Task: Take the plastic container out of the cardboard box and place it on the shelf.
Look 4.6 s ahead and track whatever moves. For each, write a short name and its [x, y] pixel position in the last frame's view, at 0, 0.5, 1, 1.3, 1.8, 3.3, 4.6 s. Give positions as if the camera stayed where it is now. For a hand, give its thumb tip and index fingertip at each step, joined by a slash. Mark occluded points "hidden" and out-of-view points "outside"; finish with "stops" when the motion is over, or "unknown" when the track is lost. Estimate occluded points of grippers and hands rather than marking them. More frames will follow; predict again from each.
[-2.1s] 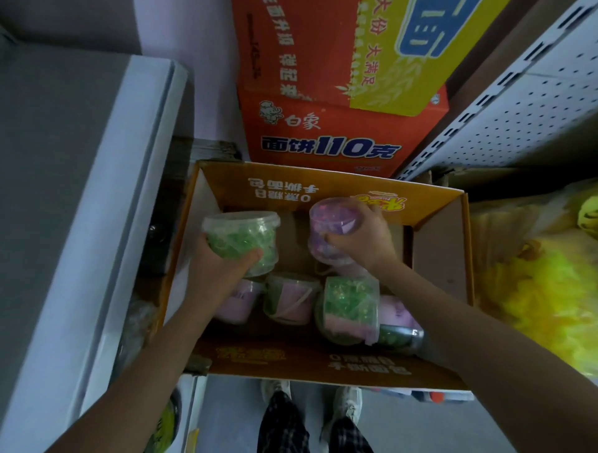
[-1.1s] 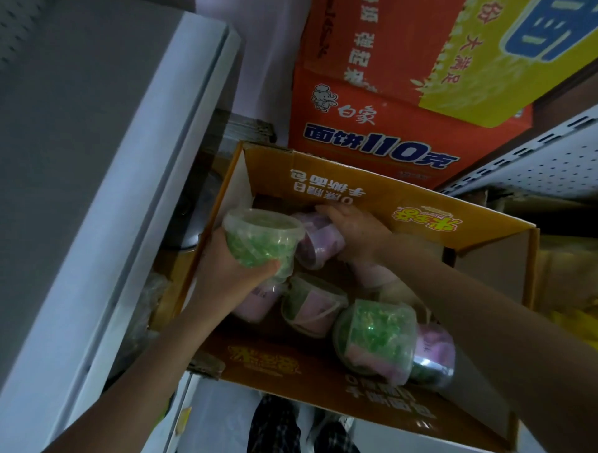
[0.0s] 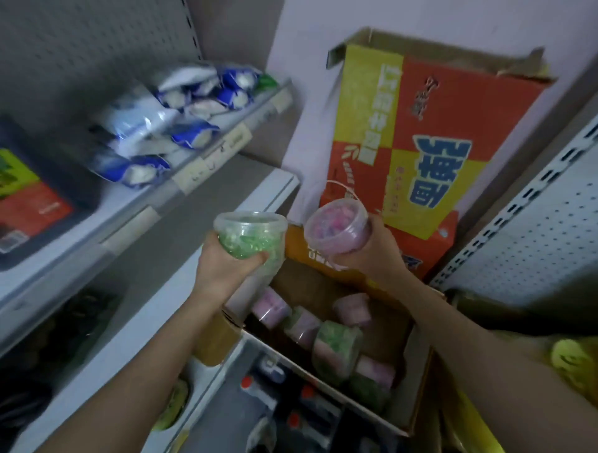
clear tub of green laundry pods: [251, 239] [77, 110] hidden hidden hidden outside outside
clear tub of pink and purple laundry pods: [337, 229] [317, 68] hidden hidden hidden outside outside
left hand: [265, 253]/[240, 236] [68, 127]/outside unknown
right hand: [328, 258]/[359, 216] [286, 111]/[341, 55] unknown

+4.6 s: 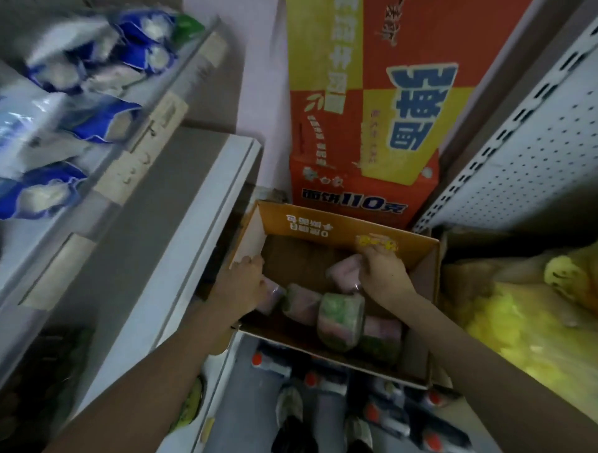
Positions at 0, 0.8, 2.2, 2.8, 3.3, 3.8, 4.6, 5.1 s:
green pod tub with pink label: [268, 295] [269, 290] [137, 215] hidden hidden hidden hidden hidden
pink and purple pod tub with pink label: [347, 273] [346, 271] [320, 168] hidden hidden hidden hidden hidden
left hand: [268, 277]/[264, 264] [275, 301]/[262, 267] [189, 242]/[82, 190] unknown
right hand: [364, 266]/[358, 244] [344, 288]/[362, 252] [304, 200]/[342, 116] unknown

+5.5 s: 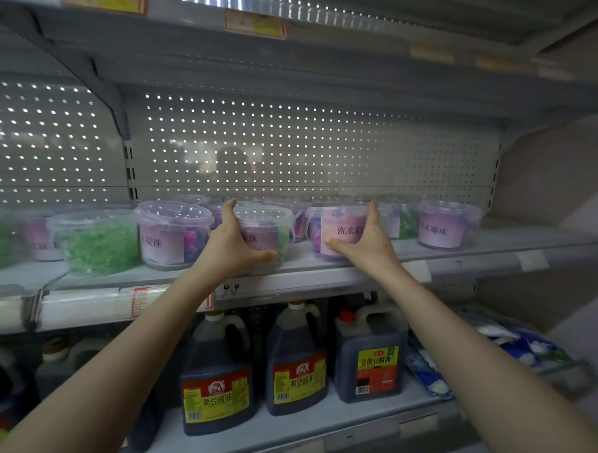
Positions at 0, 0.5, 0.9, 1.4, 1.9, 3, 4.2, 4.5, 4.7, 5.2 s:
left hand: [277, 252]/[237, 197] [262, 260]/[240, 214] [318, 316]/[315, 283] [454, 441]/[457, 398] outside outside outside outside outside outside
right hand: [326, 240]/[375, 197] [345, 262]/[381, 218] [440, 328]/[449, 284] outside outside outside outside outside outside outside

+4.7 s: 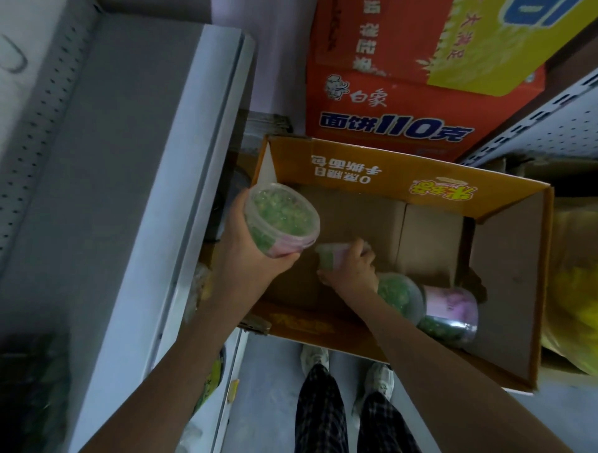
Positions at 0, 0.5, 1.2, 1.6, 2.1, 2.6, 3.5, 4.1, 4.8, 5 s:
green pod tub with pink label: [281, 221] [266, 222] hidden hidden hidden hidden hidden hidden hidden hidden
green pod tub with pink label: [336, 261] [351, 239] hidden hidden hidden hidden hidden hidden hidden hidden
left hand: [304, 254]/[253, 190] [301, 254]/[230, 186] unknown
right hand: [318, 273]/[355, 240] [333, 259]/[372, 211] unknown

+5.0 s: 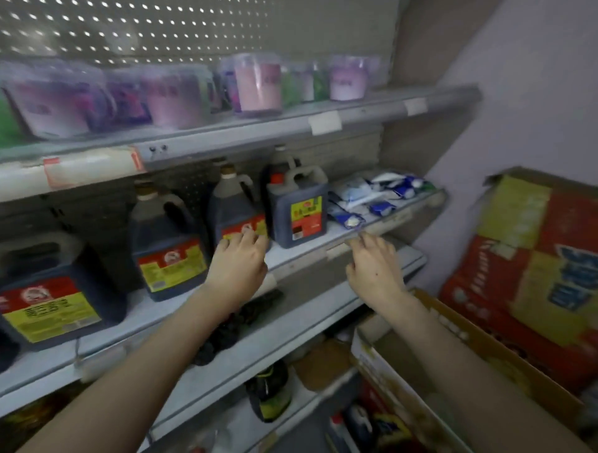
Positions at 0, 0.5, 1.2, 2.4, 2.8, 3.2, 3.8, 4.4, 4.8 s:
clear tub of green laundry pods: [451, 416] [451, 416] [451, 416] [452, 415] [452, 383] [450, 382] [472, 384] [456, 361] [437, 352]
green pod tub with pink label: hidden outside outside [485, 444] [485, 444] [483, 443] [481, 443] [476, 450] [479, 403]
left hand: [250, 273]/[254, 255] [386, 293]/[387, 283] [440, 360]/[447, 357] [426, 419]/[470, 409] [435, 398]/[450, 366] [440, 400]/[436, 357] [471, 403]/[465, 368] [457, 376]/[452, 346] [439, 364]/[429, 335]
right hand: [351, 262]/[349, 238] [482, 310]/[478, 293] [526, 409]/[523, 400] [491, 443]/[498, 429] [489, 437]/[497, 423] [483, 434]/[491, 421] [484, 435]/[491, 420] outside/[477, 429] [478, 425]/[459, 391]

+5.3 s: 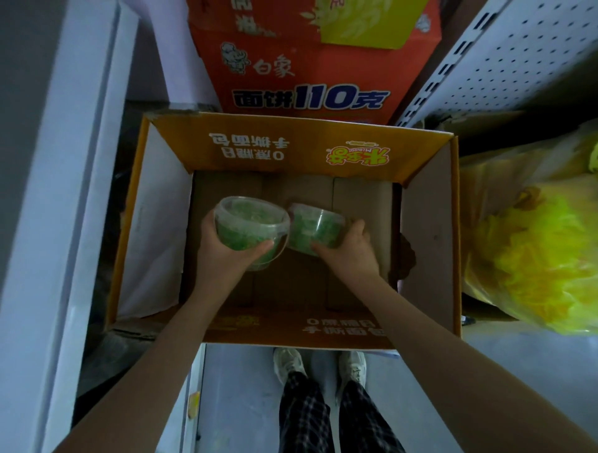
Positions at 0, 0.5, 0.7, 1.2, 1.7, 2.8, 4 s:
clear tub of green laundry pods: [252, 230] [225, 231] [217, 234] [71, 297] hidden hidden hidden
green pod tub with pink label: [316, 231] [310, 230] [308, 225] [365, 194] hidden hidden hidden
left hand: [271, 243]/[225, 204] [247, 239]/[203, 209] [240, 243]/[189, 210] [159, 306]/outside unknown
right hand: [310, 246]/[347, 222] [293, 235]/[335, 208] [288, 238]/[329, 202] [304, 252]/[376, 139] unknown

